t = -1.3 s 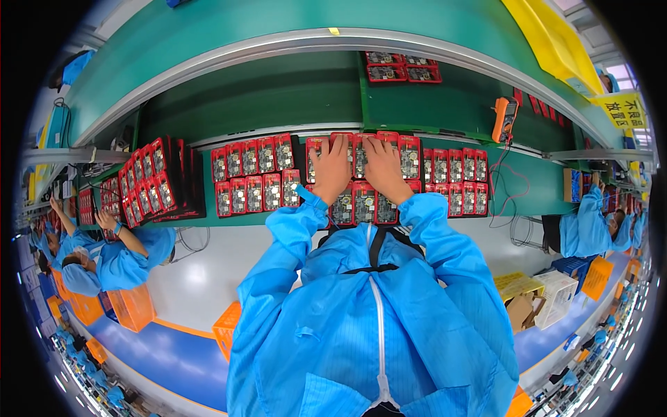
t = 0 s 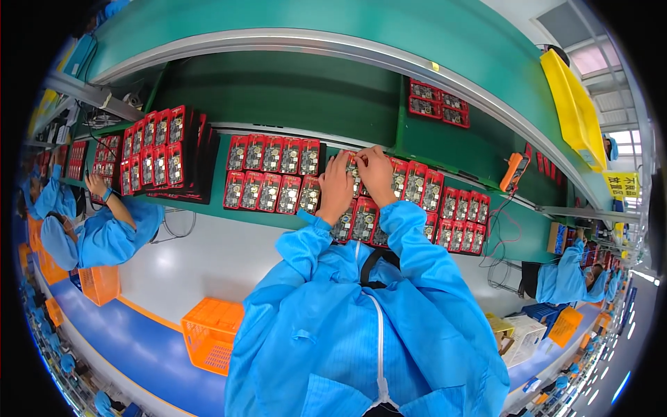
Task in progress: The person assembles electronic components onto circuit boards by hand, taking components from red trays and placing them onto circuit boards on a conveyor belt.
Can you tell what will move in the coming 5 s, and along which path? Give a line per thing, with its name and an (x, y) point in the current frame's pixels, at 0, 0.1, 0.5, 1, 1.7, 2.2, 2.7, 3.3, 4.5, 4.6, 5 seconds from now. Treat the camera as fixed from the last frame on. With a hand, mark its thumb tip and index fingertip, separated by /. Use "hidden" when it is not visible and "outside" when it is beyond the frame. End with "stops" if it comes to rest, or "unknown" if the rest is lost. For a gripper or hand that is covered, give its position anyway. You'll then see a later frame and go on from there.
left hand: (349, 175)/(345, 154) (350, 177)/(348, 157) (351, 174)/(351, 160) (351, 174)/(350, 164) (355, 172)/(352, 162) (354, 172)/(351, 162) (355, 173)/(350, 161) (355, 179)/(353, 155) (345, 185)/(343, 164) (336, 197)/(337, 178) (336, 228)/(342, 204)
right hand: (358, 159)/(360, 157) (358, 158)/(360, 157) (357, 157)/(360, 156) (357, 157)/(358, 156) (362, 164)/(357, 155) (362, 170)/(357, 157) (362, 171)/(358, 157) (366, 177)/(362, 161) (367, 176)/(358, 154) (367, 180)/(361, 160) (373, 229)/(369, 207)

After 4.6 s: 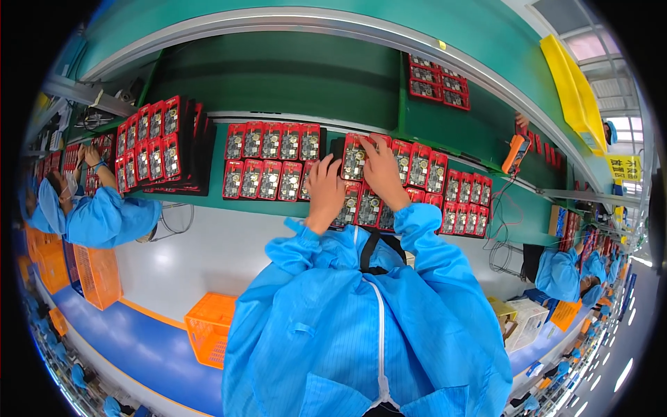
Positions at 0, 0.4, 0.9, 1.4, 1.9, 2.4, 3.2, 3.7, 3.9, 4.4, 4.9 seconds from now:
left hand: (339, 182)/(339, 162) (341, 214)/(346, 189) (344, 216)/(350, 191) (346, 217)/(349, 190) (348, 218)/(351, 190) stops
right hand: (370, 163)/(363, 142) (379, 213)/(374, 190) (374, 212)/(373, 188) (398, 212)/(397, 193) (394, 214)/(393, 192) (393, 214)/(394, 192) (414, 213)/(417, 193) (427, 218)/(429, 200) (428, 217)/(430, 200) (439, 217)/(439, 202) (429, 218)/(429, 199)

